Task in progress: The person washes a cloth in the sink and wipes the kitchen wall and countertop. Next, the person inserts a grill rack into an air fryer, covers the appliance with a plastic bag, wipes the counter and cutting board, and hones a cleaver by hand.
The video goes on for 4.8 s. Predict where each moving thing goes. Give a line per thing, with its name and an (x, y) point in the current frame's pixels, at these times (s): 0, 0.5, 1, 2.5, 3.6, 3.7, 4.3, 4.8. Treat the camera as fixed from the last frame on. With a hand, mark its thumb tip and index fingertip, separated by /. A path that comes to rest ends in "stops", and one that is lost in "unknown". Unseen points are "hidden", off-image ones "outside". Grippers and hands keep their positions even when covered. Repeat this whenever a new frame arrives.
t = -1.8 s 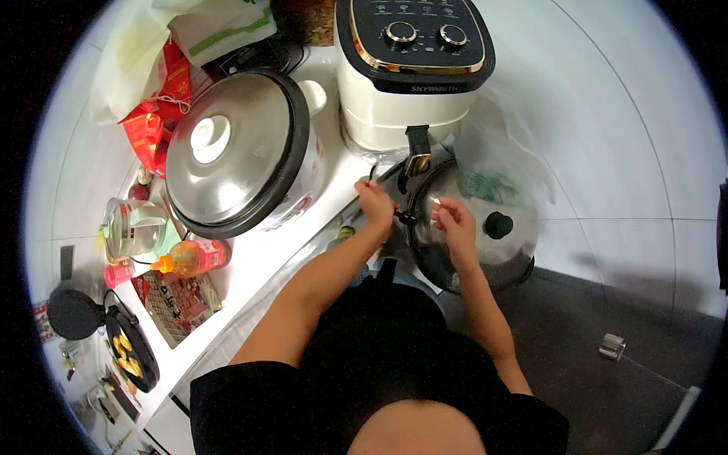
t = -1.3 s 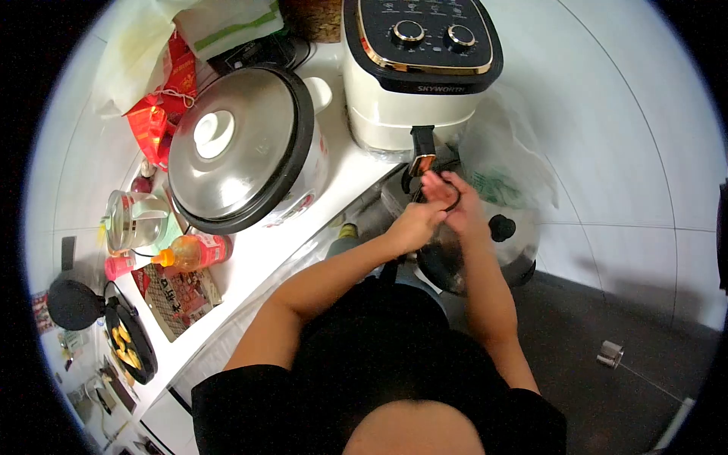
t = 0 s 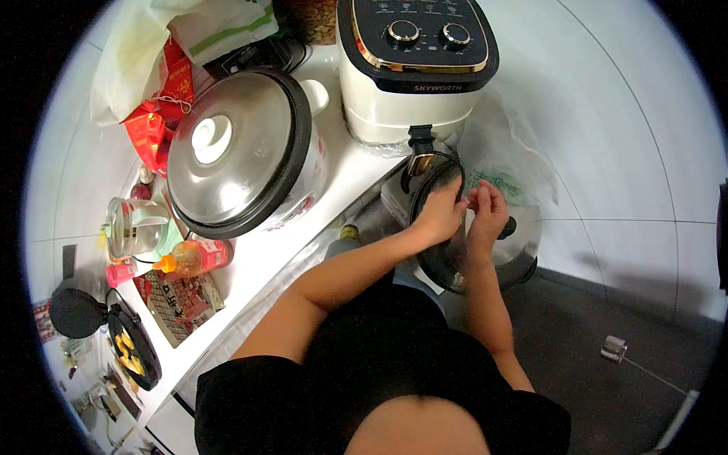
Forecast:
black power cord with plug: (464, 200) (416, 142) (372, 173) (484, 113) (437, 166) (375, 166) (410, 171) (431, 174)
left hand: (463, 203)/(459, 177) (385, 139)/(390, 130) (359, 156)/(353, 151) (368, 123)/(357, 119) (384, 141)/(372, 135) (371, 140)/(367, 136) (445, 167)/(455, 145) (436, 157)/(444, 149)
right hand: (484, 188)/(479, 183) (429, 157)/(430, 143) (389, 164)/(377, 150) (438, 155)/(454, 130) (391, 138)/(392, 122) (363, 162)/(364, 147) (366, 177)/(376, 161) (407, 172)/(408, 166)

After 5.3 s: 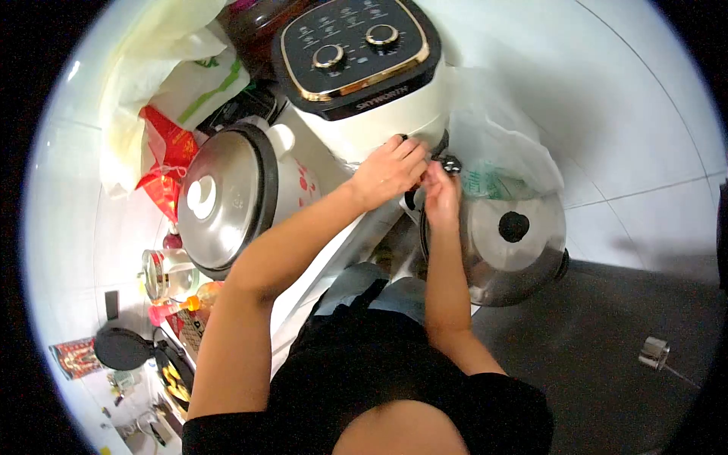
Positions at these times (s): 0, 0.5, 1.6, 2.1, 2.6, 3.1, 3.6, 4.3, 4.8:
black power cord with plug: (448, 165) (373, 158) (387, 152) (381, 161) (378, 161) (364, 156) (363, 157) (362, 159) (370, 160)
clear plastic bag with green print: (500, 142) (500, 142) (507, 143) (499, 108) (452, 70) (367, 38) (347, 30) (345, 61) (298, 89)
left hand: (412, 174)/(421, 161) (360, 174)/(360, 173) (397, 188)/(403, 165) (370, 180)/(368, 164) (374, 178)/(363, 162) (366, 172)/(356, 159) (367, 171)/(358, 157) (371, 173)/(362, 158) (367, 178)/(356, 161)
right hand: (439, 164)/(435, 160) (395, 158)/(382, 149) (433, 161)/(423, 142) outside (315, 16)/(308, 14) (275, 65)/(241, 56) (348, 123)/(344, 93) (342, 140)/(338, 113) (312, 180)/(294, 159)

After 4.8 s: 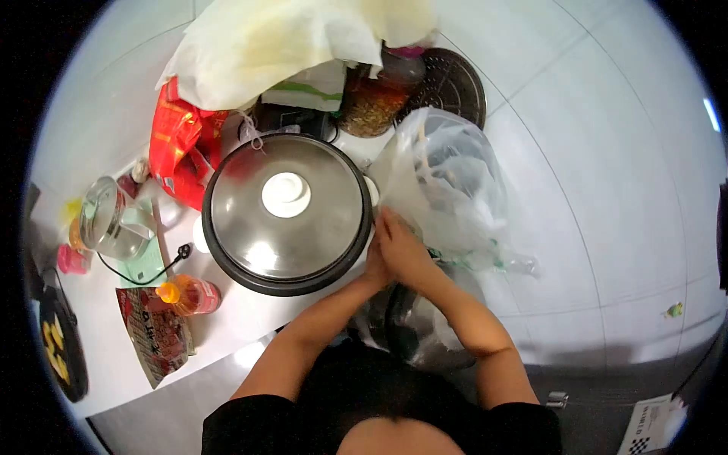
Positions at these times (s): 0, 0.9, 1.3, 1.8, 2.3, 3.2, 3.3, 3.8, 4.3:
clear plastic bag with green print: (446, 188) (448, 140) (423, 179) (449, 179) (453, 193) (434, 190) (430, 186) (443, 183) (439, 165)
white and black air fryer: (439, 182) (439, 182) (439, 182) (439, 182) (439, 182) (442, 187) (440, 183) (451, 179) (448, 159)
left hand: (410, 257)/(411, 243) (414, 254)/(415, 241) (416, 250)/(418, 240) (416, 256)/(414, 245) (406, 290)/(410, 284) (358, 231)/(352, 227) (355, 219)/(357, 218) (357, 206)/(369, 211) (359, 202)/(372, 203)
right hand: (384, 241)/(381, 218) (349, 170)/(349, 170) (337, 129)/(329, 130) (434, 256)/(434, 253) (448, 268)/(447, 263) (433, 251)/(452, 241) (427, 248)/(439, 237) (443, 240)/(428, 234) (453, 235)/(436, 223)

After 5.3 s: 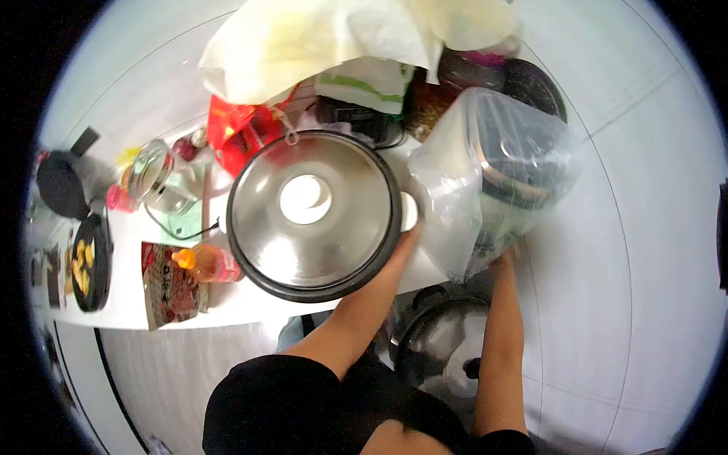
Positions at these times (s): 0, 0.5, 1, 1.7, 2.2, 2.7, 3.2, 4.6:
clear plastic bag with green print: (489, 180) (477, 193) (477, 193) hidden hidden hidden hidden hidden
white cleaning cloth: hidden hidden hidden (61, 296) (61, 296) (61, 296) (61, 296) (76, 306)
left hand: (402, 199)/(408, 200) (421, 240)/(406, 230) (292, 374)/(295, 359) (144, 421)/(140, 413) (101, 399)/(99, 395) (90, 389)/(90, 388) unknown
right hand: (503, 236)/(493, 236) (511, 270)/(511, 265) outside unknown

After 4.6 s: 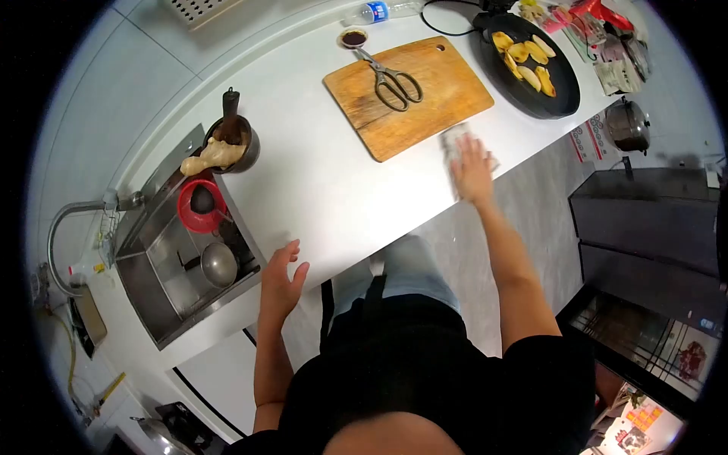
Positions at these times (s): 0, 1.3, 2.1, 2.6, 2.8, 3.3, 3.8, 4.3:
white cleaning cloth: (464, 154) (506, 129) stops
wooden cutting board: (408, 97) (404, 95) (326, 194) (324, 197) stops
gray kitchen scissors: (389, 82) (389, 82) (389, 82) (292, 200) (283, 228) (153, 241) hidden hidden
left hand: (304, 266)/(296, 242) (370, 108)/(358, 121) (273, 254)/(268, 256) (306, 219)/(274, 232) (298, 249)/(264, 254) (129, 325)/(96, 335) (196, 354)/(184, 349) (196, 353)/(185, 348)
right hand: (452, 162)/(458, 140) (460, 70)/(475, 61) (384, 182)/(381, 151) (377, 190)/(368, 166) (361, 195)/(343, 176) (144, 216)/(133, 213) unknown

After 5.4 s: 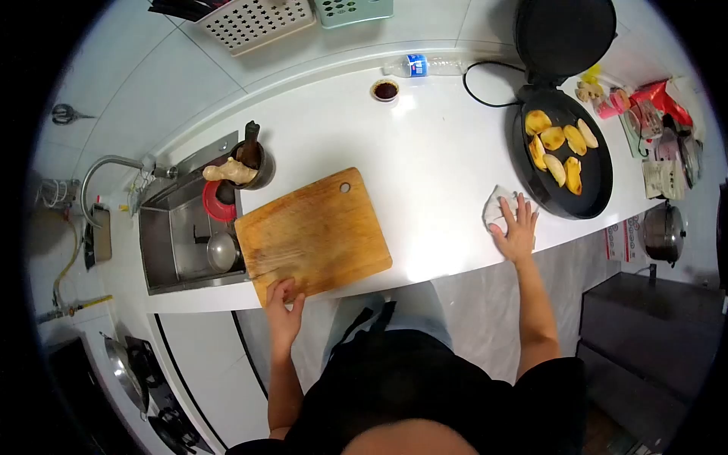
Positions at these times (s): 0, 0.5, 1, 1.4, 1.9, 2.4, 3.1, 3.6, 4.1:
white cleaning cloth: (503, 212) (479, 133) (413, 166) (452, 119) (450, 105) (356, 109) (385, 94) (438, 137) (425, 138)
small cup of dark sauce: (386, 90) (386, 90) (386, 90) (387, 87) (378, 92) (329, 155) (344, 138) (360, 131) (357, 134)
clear plastic bottle with blue label: (425, 66) (425, 66) (425, 66) (425, 66) (425, 66) (425, 66) (425, 66) (457, 84) (463, 90)
left hand: (301, 296)/(293, 283) (335, 287)/(306, 255) (338, 194)/(320, 164) (395, 105)/(376, 76) (388, 99)/(369, 73) (343, 158)/(314, 135) (355, 145)/(332, 119) (369, 144)/(348, 116) (238, 30)/(195, 24)
right hand: (491, 223)/(503, 199) (467, 123)/(473, 113) (404, 182)/(394, 160) (435, 125)/(446, 103) (435, 102)/(441, 90) (330, 131)/(323, 117) (376, 104)/(368, 90) (430, 117)/(424, 118) outside

